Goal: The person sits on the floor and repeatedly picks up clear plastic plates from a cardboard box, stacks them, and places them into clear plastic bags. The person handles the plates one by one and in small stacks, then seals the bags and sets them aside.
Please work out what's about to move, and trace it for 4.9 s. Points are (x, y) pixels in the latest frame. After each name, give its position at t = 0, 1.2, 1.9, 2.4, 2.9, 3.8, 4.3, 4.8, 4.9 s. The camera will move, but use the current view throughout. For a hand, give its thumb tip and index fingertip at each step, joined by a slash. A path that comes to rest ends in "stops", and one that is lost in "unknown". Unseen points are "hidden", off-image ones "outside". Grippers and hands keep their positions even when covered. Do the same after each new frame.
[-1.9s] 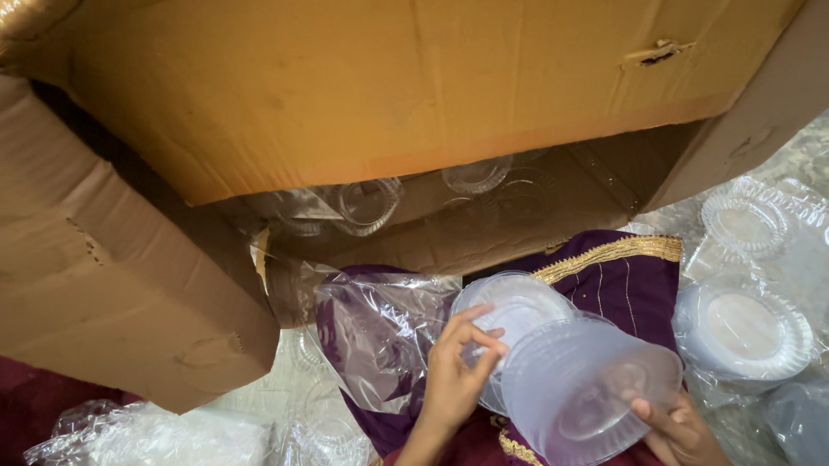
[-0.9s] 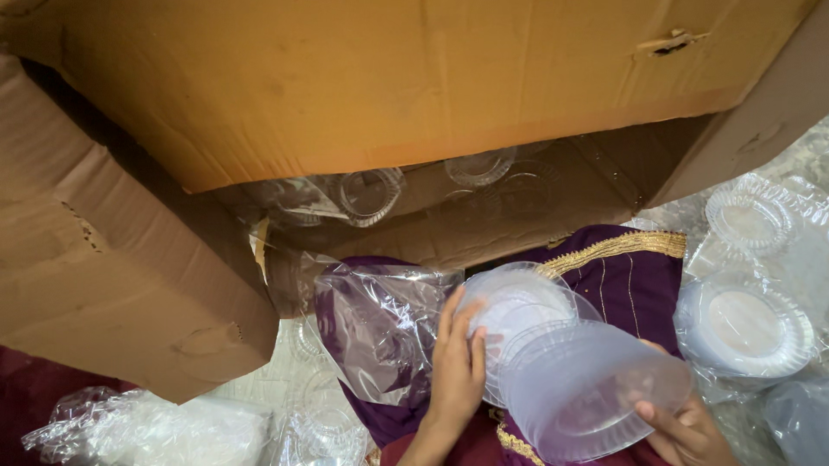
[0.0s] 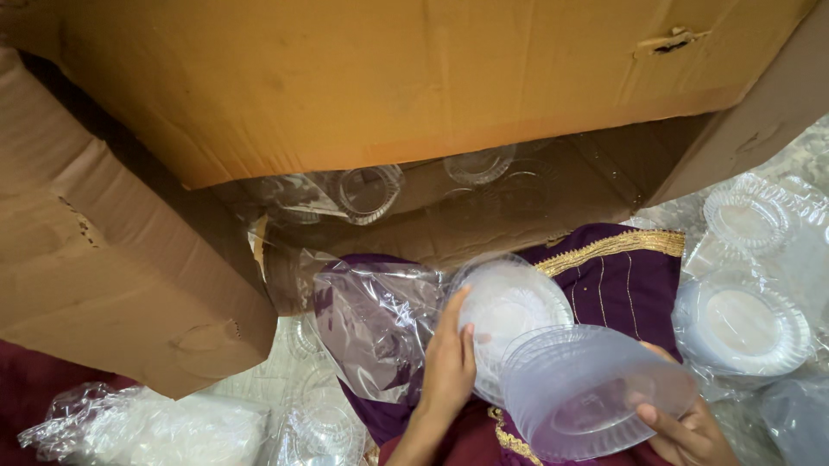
stack of clear plastic plates: (596, 392) (599, 397) (604, 391) (631, 410) (658, 382) (752, 388) (656, 369) (508, 334) (511, 337)
left hand: (472, 325)/(470, 304) (485, 340)/(502, 304) (522, 325)/(525, 318) (537, 328)/(581, 305) (574, 322)/(603, 305) (581, 309)/(583, 303) (624, 356)/(590, 305) (478, 323)/(461, 296) (480, 323)/(464, 295)
right hand: (645, 410)/(642, 354) (640, 408)/(635, 359) (648, 404)/(644, 362) (683, 420)/(691, 378) (714, 408)/(708, 373) (798, 415)/(783, 388) (705, 391)/(714, 361) (750, 371)/(751, 351) (720, 371)/(737, 345)

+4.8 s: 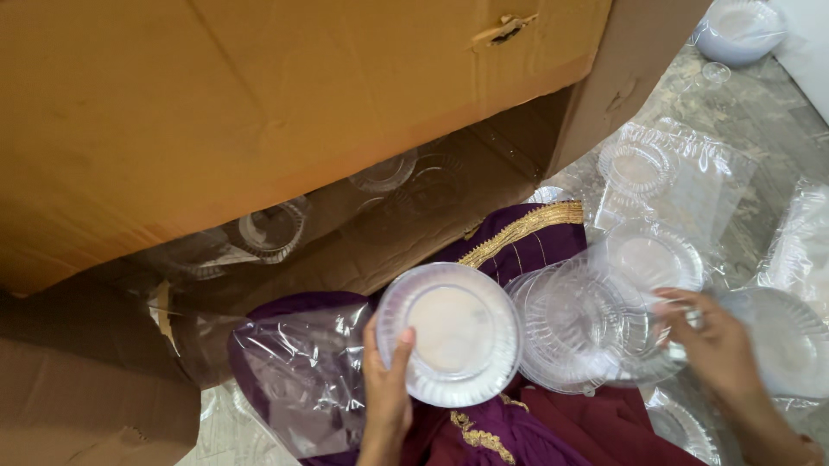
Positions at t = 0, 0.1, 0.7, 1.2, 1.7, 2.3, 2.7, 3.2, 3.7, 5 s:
stack of clear plastic plates: (448, 334) (451, 337) (536, 342) (474, 323) (539, 361) (441, 348) (519, 373) (513, 373) (461, 351) (490, 357)
left hand: (415, 333)/(396, 308) (416, 334)/(398, 307) (494, 326)/(470, 295) (435, 315)/(418, 290) (492, 333)/(475, 304) (394, 327)/(384, 305) (477, 343)/(460, 310) (468, 336)/(451, 306) (420, 328)/(408, 306) (440, 326)/(428, 300)
right hand: (664, 307)/(662, 286) (641, 313)/(650, 285) (664, 309)/(662, 298) (616, 311)/(635, 280) (610, 340)/(609, 319) (607, 324)/(609, 305) (640, 330)/(624, 316) (601, 340)/(594, 311) (653, 319)/(659, 298) (601, 344)/(593, 311)

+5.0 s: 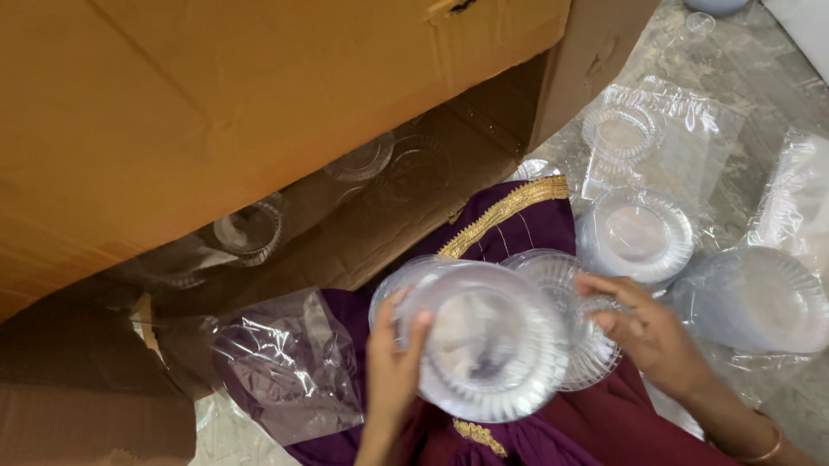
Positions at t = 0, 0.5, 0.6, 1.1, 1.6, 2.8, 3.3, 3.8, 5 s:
stack of clear plastic plates: (482, 340) (447, 331) (449, 335) (479, 334) (441, 322) (502, 324) (504, 326) (523, 329) (460, 305)
left hand: (428, 314)/(415, 288) (398, 311)/(386, 291) (398, 310)/(386, 288) (430, 310)/(417, 284) (396, 303)/(383, 283) (442, 304)/(434, 280) (446, 305)/(435, 280) (475, 307)/(452, 278) (419, 296)/(400, 274)
right hand: (594, 317)/(585, 284) (629, 282)/(623, 263) (615, 292)/(613, 262) (645, 289)/(631, 278) (683, 277)/(671, 268) (630, 294)/(624, 282) (593, 317)/(590, 286) (618, 293)/(609, 275) (661, 281)/(663, 266)

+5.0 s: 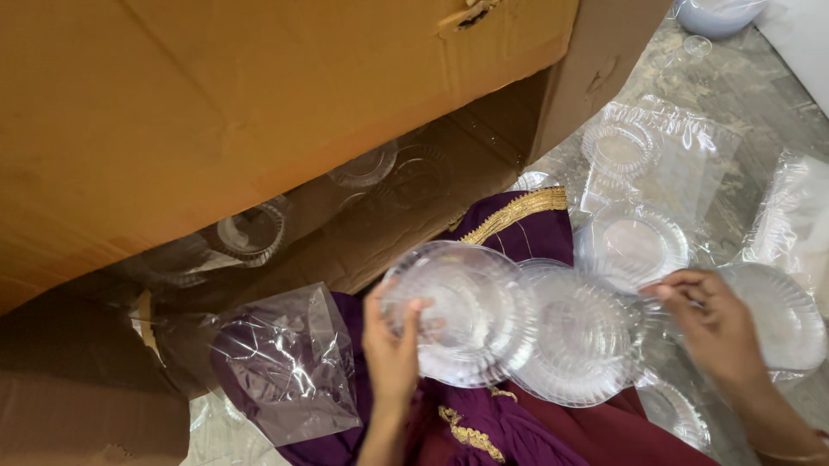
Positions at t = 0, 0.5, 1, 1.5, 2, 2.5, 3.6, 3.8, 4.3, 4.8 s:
stack of clear plastic plates: (459, 313) (448, 312) (500, 316) (441, 307) (424, 298) (389, 288) (412, 286) (551, 336) (551, 337) (570, 333)
left hand: (419, 302)/(400, 279) (408, 300)/(391, 279) (453, 304)/(435, 274) (399, 303)/(380, 278) (379, 299)/(373, 277) (342, 300)/(332, 276) (356, 303)/(350, 273) (416, 305)/(408, 268) (518, 332)/(471, 286) (546, 376)/(505, 287)
right hand: (658, 294)/(660, 280) (571, 323)/(575, 283) (592, 314)/(586, 294) (584, 319)/(584, 283) (600, 312)/(592, 304) (658, 305)/(647, 293) (621, 318)/(621, 287) (636, 300)/(629, 278) (580, 345)/(579, 311) (601, 366)/(634, 296)

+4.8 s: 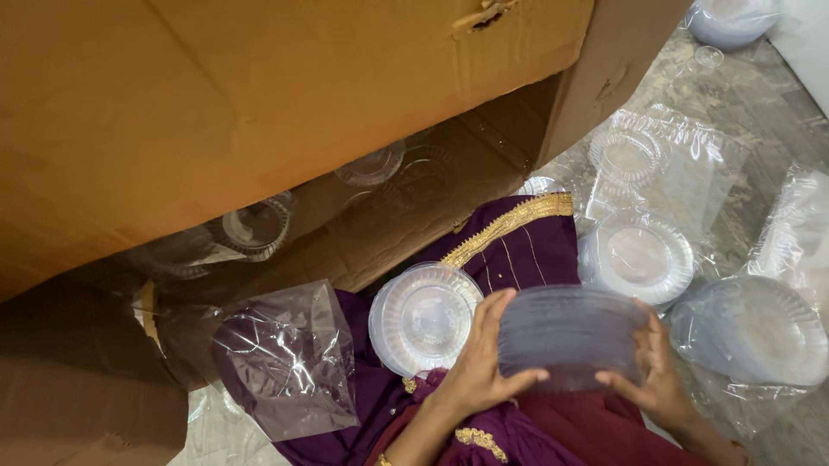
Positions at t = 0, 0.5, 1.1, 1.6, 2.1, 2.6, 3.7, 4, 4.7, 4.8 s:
stack of clear plastic plates: (571, 339) (584, 351) (599, 317) (493, 352) (454, 370) (462, 368) (476, 354) (482, 346) (509, 317) (506, 318)
left hand: (546, 382)/(508, 291) (537, 367)/(539, 307) (534, 331)/(534, 280) (459, 386)/(419, 340) (415, 382)/(396, 326) (409, 370)/(401, 319) (393, 336)/(386, 317) (243, 397)/(231, 379) (398, 298)/(383, 268) (370, 296)/(367, 270)
right hand: (602, 373)/(637, 305) (601, 377)/(637, 316) (614, 341)/(640, 282) (525, 352)/(519, 312) (502, 369)/(490, 305) (493, 340)/(472, 291) (501, 356)/(481, 302) (509, 340)/(482, 305) (541, 308)/(501, 309) (542, 312)/(501, 309)

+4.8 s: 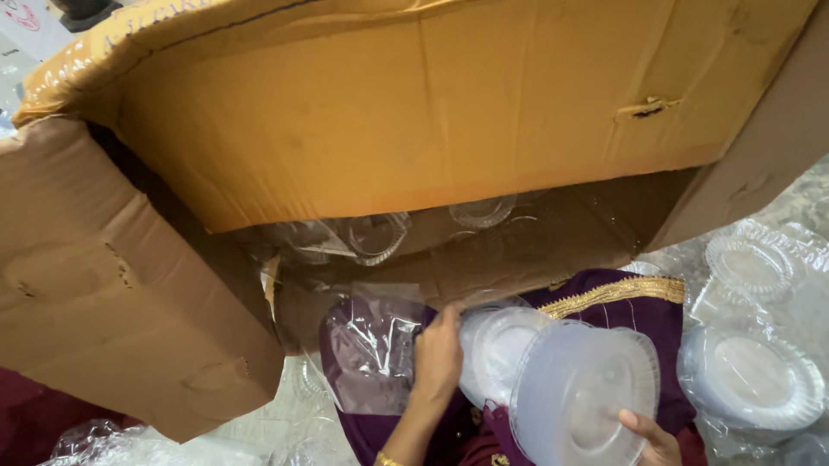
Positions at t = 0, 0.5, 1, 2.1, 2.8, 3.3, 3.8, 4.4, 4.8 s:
stack of clear plastic plates: (584, 392) (574, 415) (575, 427) (614, 394) (518, 411) (510, 402) (523, 369) (531, 357) (548, 355)
clear plastic bag: (372, 349) (372, 349) (372, 349) (366, 326) (395, 310) (393, 288) (439, 254) (448, 254) (416, 266)
left hand: (453, 327)/(456, 302) (510, 355)/(530, 357) (568, 391)/(563, 357) (402, 351)/(404, 327) (449, 391)/(466, 352) (447, 406)/(475, 380) (443, 366)/(438, 347) (463, 369)/(458, 363) (483, 372)/(485, 365)
right hand: (627, 399)/(579, 382) (611, 421)/(608, 362) (618, 424)/(610, 362) (641, 385)/(635, 341) (532, 384)/(522, 320) (526, 383)/(517, 324) (552, 363)/(545, 320) (565, 357)/(564, 312) (582, 354)/(591, 307)

